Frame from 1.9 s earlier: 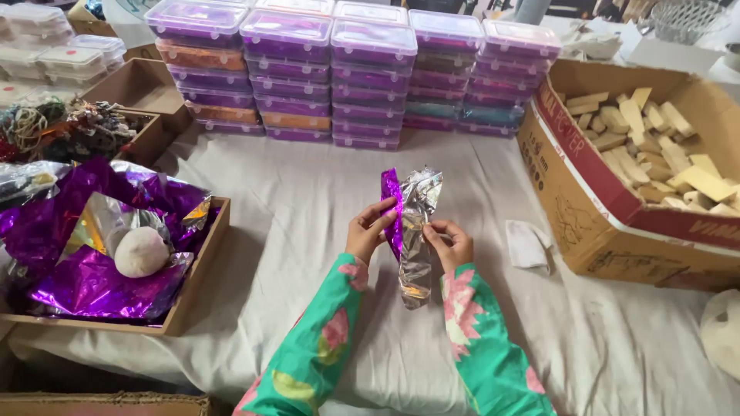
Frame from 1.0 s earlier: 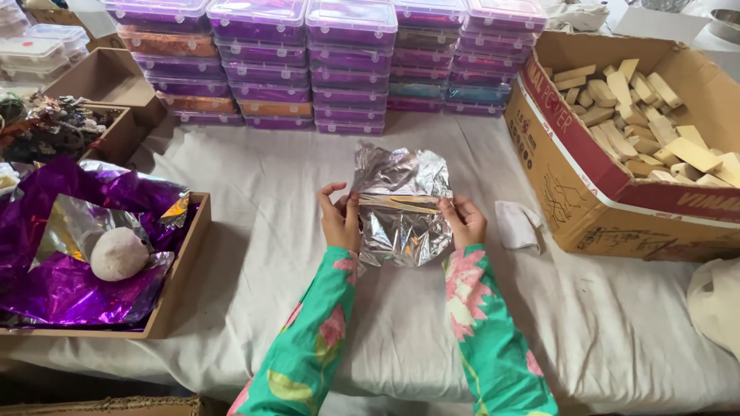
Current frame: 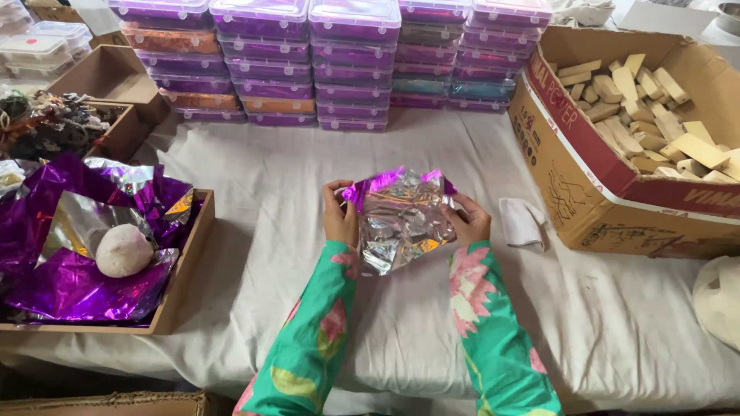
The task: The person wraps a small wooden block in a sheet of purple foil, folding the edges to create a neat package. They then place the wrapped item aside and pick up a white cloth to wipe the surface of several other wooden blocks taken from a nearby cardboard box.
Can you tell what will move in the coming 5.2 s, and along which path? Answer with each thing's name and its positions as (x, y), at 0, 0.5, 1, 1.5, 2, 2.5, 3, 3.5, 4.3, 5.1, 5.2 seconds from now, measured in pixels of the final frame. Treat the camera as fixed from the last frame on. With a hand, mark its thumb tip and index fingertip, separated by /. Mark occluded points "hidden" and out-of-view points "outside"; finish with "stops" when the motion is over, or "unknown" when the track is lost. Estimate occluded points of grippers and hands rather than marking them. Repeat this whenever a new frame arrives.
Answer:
purple and silver foil sheet: (401, 217) (414, 188) (416, 175) (414, 181) (423, 177) (374, 176) (382, 180) (399, 192) (407, 190) stops
small wooden block: hidden hidden hidden hidden hidden (403, 213) (408, 216) (460, 178) (417, 209) (410, 223) (408, 222)
left hand: (355, 193)/(345, 183) (381, 199)/(360, 176) (358, 199)/(364, 199) (359, 195)/(361, 179) (412, 232)/(417, 204) (367, 197)/(372, 186) (383, 206)/(384, 202) (413, 241)/(409, 234) (390, 237)/(376, 188) (388, 229)/(378, 202) (390, 227)/(378, 207)
right hand: (446, 208)/(451, 193) (439, 212)/(452, 181) (437, 215)/(458, 177) (427, 226)/(454, 176) (441, 216)/(465, 177) (430, 210)/(445, 188) (414, 227)/(423, 203) (461, 200)/(479, 184) (429, 224)/(436, 201) (425, 231)/(428, 206) (425, 227)/(426, 207)

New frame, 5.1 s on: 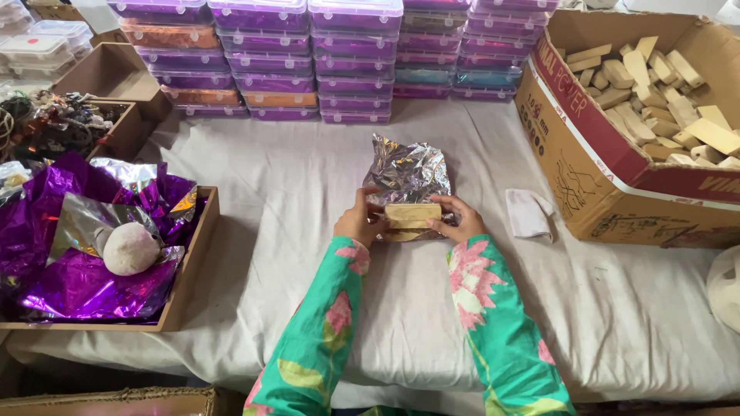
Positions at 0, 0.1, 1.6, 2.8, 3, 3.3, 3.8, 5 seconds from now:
purple and silver foil sheet: (408, 185) (407, 185) (408, 185) (409, 199) (409, 200) (410, 198) (404, 198) (412, 196)
left hand: (391, 222)/(380, 195) (393, 219)/(380, 200) (398, 228)/(406, 210) (400, 224)/(393, 215) (400, 223)/(391, 213) (395, 233)/(390, 206) (351, 188)/(345, 175) (405, 234)/(408, 211)
right hand: (429, 223)/(431, 198) (428, 219)/(430, 199) (420, 240)/(424, 198) (426, 222)/(428, 213) (427, 221)/(428, 212) (428, 219)/(429, 212) (428, 218)/(431, 213) (430, 206)/(444, 189)

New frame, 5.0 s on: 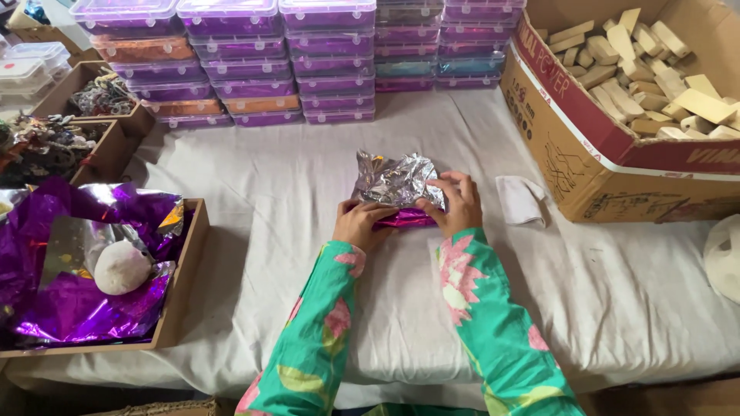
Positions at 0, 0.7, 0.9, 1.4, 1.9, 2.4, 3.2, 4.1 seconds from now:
purple and silver foil sheet: (399, 193) (395, 201) (396, 203) (396, 206) stops
left hand: (395, 231)/(396, 208) (395, 232)/(390, 211) (396, 231)/(389, 212) (397, 239)/(389, 213) (396, 240)/(388, 211) (354, 208)/(340, 195) (390, 221)/(384, 210) (391, 236)/(387, 209)
right hand: (417, 201)/(430, 183) (407, 232)/(411, 202) (410, 230)/(415, 211) (409, 229)/(417, 209) (409, 230)/(419, 210) (409, 228)/(422, 211) (406, 219)/(408, 204) (408, 236)/(408, 204)

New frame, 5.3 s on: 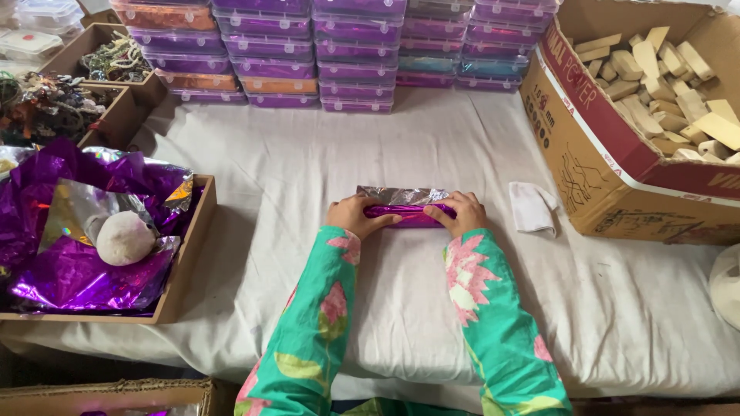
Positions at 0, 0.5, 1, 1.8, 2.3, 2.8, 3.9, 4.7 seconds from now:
purple and silver foil sheet: (405, 211) (407, 216) (408, 216) (409, 218) (410, 216) (404, 210) (407, 198) (377, 169)
left hand: (398, 220)/(379, 205) (397, 213)/(379, 204) (392, 209)/(371, 189) (397, 212)/(385, 207) (407, 234)/(403, 203) (358, 205)/(354, 191) (400, 211)/(399, 183) (372, 174)/(382, 178)
right hand: (423, 212)/(434, 205) (425, 205)/(440, 205) (426, 203)/(440, 204) (425, 203)/(431, 202) (425, 202)/(432, 201) (422, 226)/(430, 198) (461, 186)/(468, 172) (426, 200)/(426, 187)

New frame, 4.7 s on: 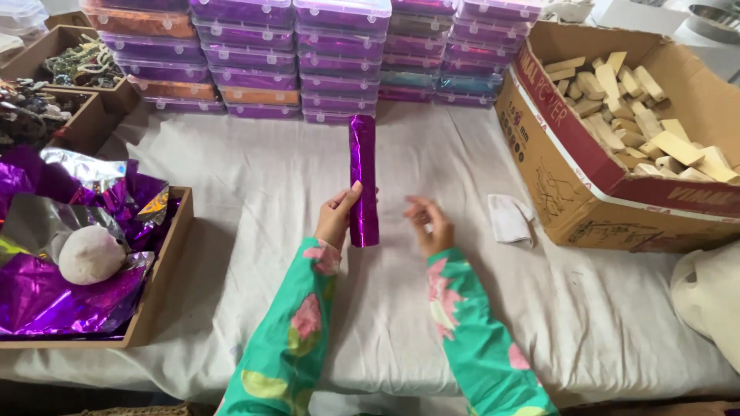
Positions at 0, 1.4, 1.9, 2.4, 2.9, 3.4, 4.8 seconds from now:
purple and silver foil sheet: (363, 180) (323, 171) (385, 200) (385, 202) (368, 200) (356, 190) (341, 191)
left hand: (359, 185)/(368, 189) (307, 176)/(335, 170) (383, 216)/(379, 188) (383, 215)/(379, 189) (368, 218)/(353, 196) (354, 204)/(340, 190) (422, 226)/(424, 204)
right hand: (412, 211)/(411, 199) (408, 208)/(407, 207) (382, 230)/(395, 189) (379, 236)/(391, 191) (417, 208)/(449, 180) (412, 209)/(446, 181) (452, 200)/(463, 189)

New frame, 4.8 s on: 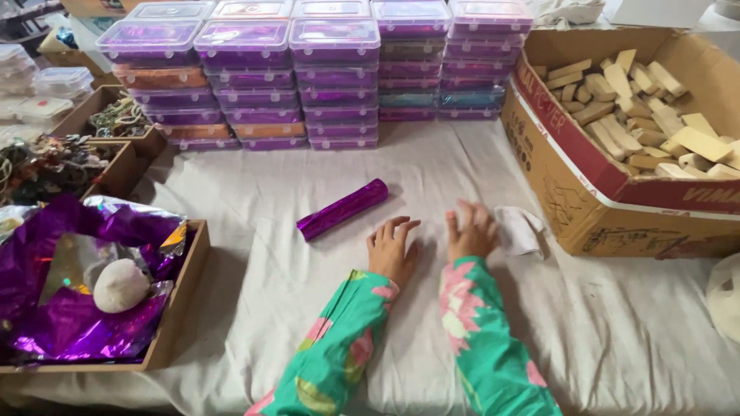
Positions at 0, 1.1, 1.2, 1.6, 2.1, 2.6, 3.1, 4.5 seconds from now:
small white cloth: (519, 232) (413, 234) (413, 232) (418, 233) (424, 233) (428, 238) (409, 220) (428, 243)
left hand: (415, 240)/(415, 219) (405, 225)/(389, 209) (406, 225)/(388, 208) (408, 225)/(398, 203) (406, 222)/(380, 197) (428, 242)/(433, 237) (425, 240)/(418, 207) (433, 260)/(438, 235)
right hand: (448, 212)/(461, 200) (418, 232)/(422, 205) (420, 229)/(418, 213) (434, 220)/(424, 214) (438, 223)/(434, 215) (444, 225)/(457, 204) (451, 203)/(482, 183) (635, 155)/(641, 139)

